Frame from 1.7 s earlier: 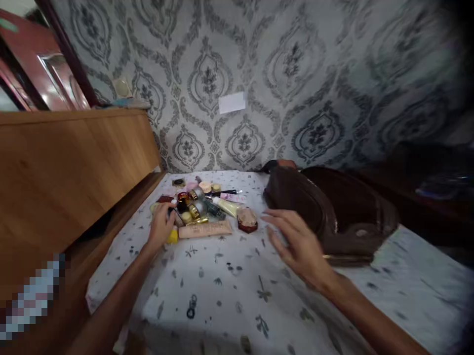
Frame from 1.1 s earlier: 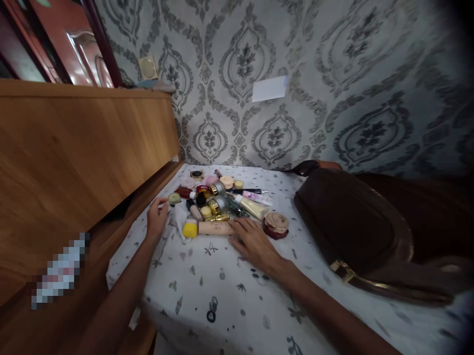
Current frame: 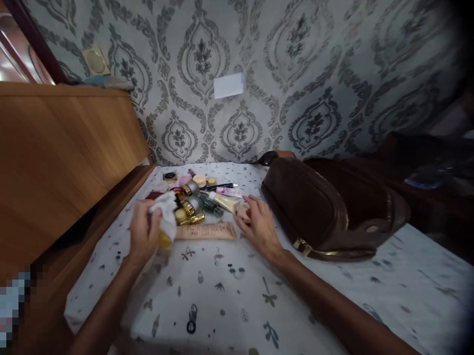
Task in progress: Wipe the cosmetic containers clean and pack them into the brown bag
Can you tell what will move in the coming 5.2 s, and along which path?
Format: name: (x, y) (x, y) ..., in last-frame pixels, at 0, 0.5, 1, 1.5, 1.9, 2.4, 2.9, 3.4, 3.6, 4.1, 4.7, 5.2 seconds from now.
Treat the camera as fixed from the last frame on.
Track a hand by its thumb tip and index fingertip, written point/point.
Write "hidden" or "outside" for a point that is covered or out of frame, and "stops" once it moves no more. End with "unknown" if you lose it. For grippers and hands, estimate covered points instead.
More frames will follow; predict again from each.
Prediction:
red jar with rose-gold lid: (244, 213) (246, 216) (241, 221) (245, 237) (229, 244) (236, 236) (232, 240) (229, 239) (228, 242) (229, 247) (234, 251) (229, 252)
white wipe: (166, 212) (213, 219) (192, 224) (235, 249) (217, 244) (222, 237) (220, 244) (218, 240) (217, 240) (223, 250) (228, 256) (219, 235)
left hand: (159, 210)/(160, 209) (203, 226)/(206, 224) (189, 220)/(190, 221) (234, 234)/(236, 228) (212, 217)/(222, 221) (233, 239)/(231, 222) (234, 246)/(225, 229) (233, 248)/(223, 226) (233, 249)/(227, 228) (226, 237)/(230, 227) (229, 232)/(227, 234) (220, 216)/(218, 226)
right hand: (238, 216)/(240, 199) (242, 223)/(249, 202) (234, 228)/(240, 208) (226, 243)/(229, 228) (234, 246)/(225, 235) (238, 237)/(236, 223) (234, 238)/(232, 228) (235, 234)/(228, 240) (231, 239)/(221, 233) (232, 237)/(223, 244) (222, 268)/(214, 236) (224, 267)/(217, 226)

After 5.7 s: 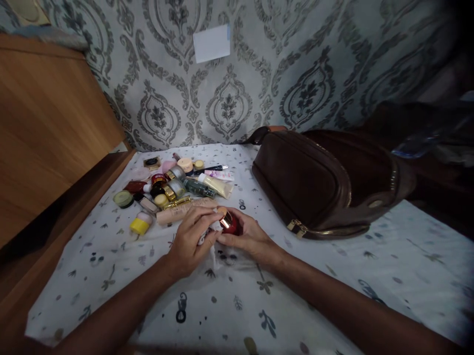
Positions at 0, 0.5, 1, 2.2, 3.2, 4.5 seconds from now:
red jar with rose-gold lid: (229, 223) (224, 243) (222, 229) (233, 214) (219, 234) (228, 218)
white wipe: (214, 232) (219, 239) (208, 218) (201, 214) (199, 223) (211, 227)
left hand: (217, 230)/(226, 216) (214, 230)/(227, 220) (220, 229)/(219, 209) (201, 208)/(199, 205) (202, 210)/(208, 206) (209, 220)/(215, 215)
right hand: (216, 236)/(214, 210) (207, 261)/(206, 226) (212, 249)/(220, 202) (219, 227)/(229, 205) (211, 255)/(210, 217) (224, 223)/(223, 209)

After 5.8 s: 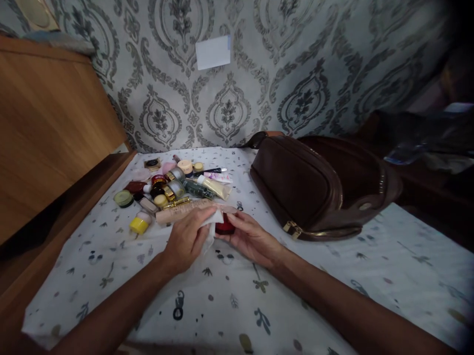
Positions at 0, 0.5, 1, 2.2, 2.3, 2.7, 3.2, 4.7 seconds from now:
red jar with rose-gold lid: (224, 223) (227, 221) (229, 218) (233, 218) (233, 220) (234, 218) (236, 219) (232, 220)
white wipe: (212, 226) (207, 223) (217, 226) (207, 235) stops
left hand: (207, 225)/(220, 210) (212, 227)/(216, 225) (215, 230)/(223, 225) (211, 223)/(216, 217) (212, 224)/(215, 218) (215, 227)/(220, 222) (215, 228)/(219, 222) (214, 226)/(216, 219)
right hand: (227, 214)/(217, 208) (228, 212)/(219, 206) (230, 209)/(223, 205) (238, 203)/(227, 208) (241, 204)/(230, 207) (237, 206)/(231, 207) (239, 207)/(235, 207) (234, 210)/(229, 209)

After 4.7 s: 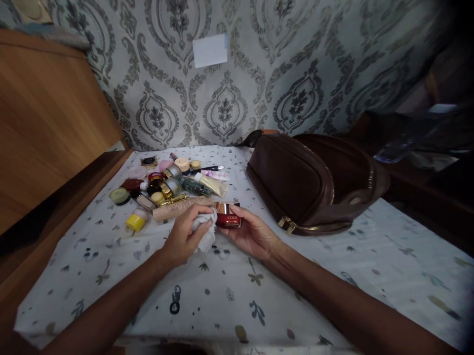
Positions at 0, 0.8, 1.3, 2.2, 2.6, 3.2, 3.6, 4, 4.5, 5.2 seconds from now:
red jar with rose-gold lid: (228, 215) (231, 211) (230, 210) (231, 212) (226, 216) (218, 229) (215, 233) (212, 234) (213, 225) (225, 226)
white wipe: (206, 231) (209, 234) (209, 232) (210, 233) (202, 230) (196, 226) (198, 222) (192, 227) (191, 227) (214, 230)
left hand: (210, 221)/(213, 214) (213, 227)/(216, 220) (213, 226)/(217, 219) (214, 226)/(217, 220) (207, 217)/(211, 212) (205, 214)/(209, 213) (207, 217)/(211, 217) (206, 213)/(208, 217) (202, 209)/(204, 212) (217, 234)/(222, 233)
right hand: (230, 205)/(225, 204) (237, 197)/(235, 201) (236, 197)/(229, 197) (238, 199)/(230, 198) (229, 210)/(222, 195) (217, 231)/(211, 208) (212, 246)/(210, 193) (205, 249)/(207, 198) (210, 239)/(205, 214) (213, 238)/(213, 220)

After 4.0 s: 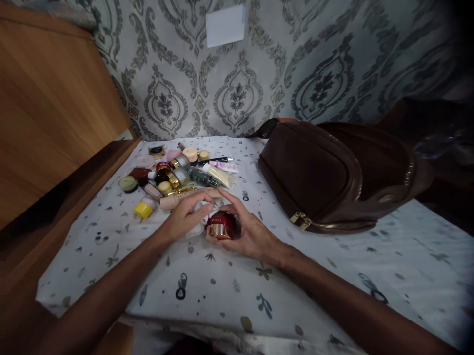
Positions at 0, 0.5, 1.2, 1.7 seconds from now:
red jar with rose-gold lid: (221, 226) (222, 216) (234, 218) (224, 212)
white wipe: (200, 217) (198, 217) (222, 222) (202, 215)
left hand: (215, 203)/(216, 208) (210, 200)/(212, 203) (226, 226)/(230, 225) (211, 192)/(214, 195)
right hand: (213, 240)/(216, 188) (218, 231)/(213, 205) (221, 229)/(221, 211) (225, 214)/(225, 211)

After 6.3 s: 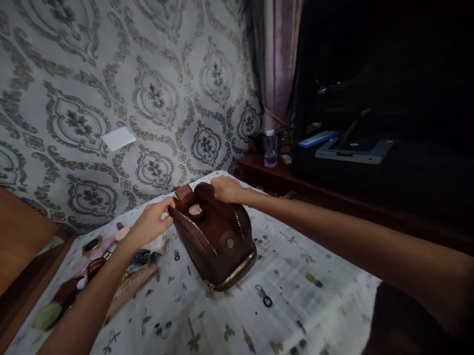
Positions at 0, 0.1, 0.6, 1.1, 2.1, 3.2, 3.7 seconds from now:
white wipe: (164, 216) (164, 218) (167, 267) (145, 279) (101, 304) (102, 270) (108, 304)
frosted jar with gold lid: hidden hidden (111, 270) (111, 270) (111, 270) (113, 276) (123, 301)
left hand: (168, 216)/(172, 212) (168, 218)/(173, 214) (165, 264)/(170, 253) (128, 297)/(134, 295) (104, 297)/(111, 295) (113, 278)/(109, 257) (106, 287)/(119, 277)
right hand: (213, 193)/(212, 190) (214, 194)/(213, 193) (195, 199)/(191, 189) (131, 269)/(127, 272) (113, 301)/(103, 309) (109, 288)/(115, 279) (112, 316)/(124, 284)

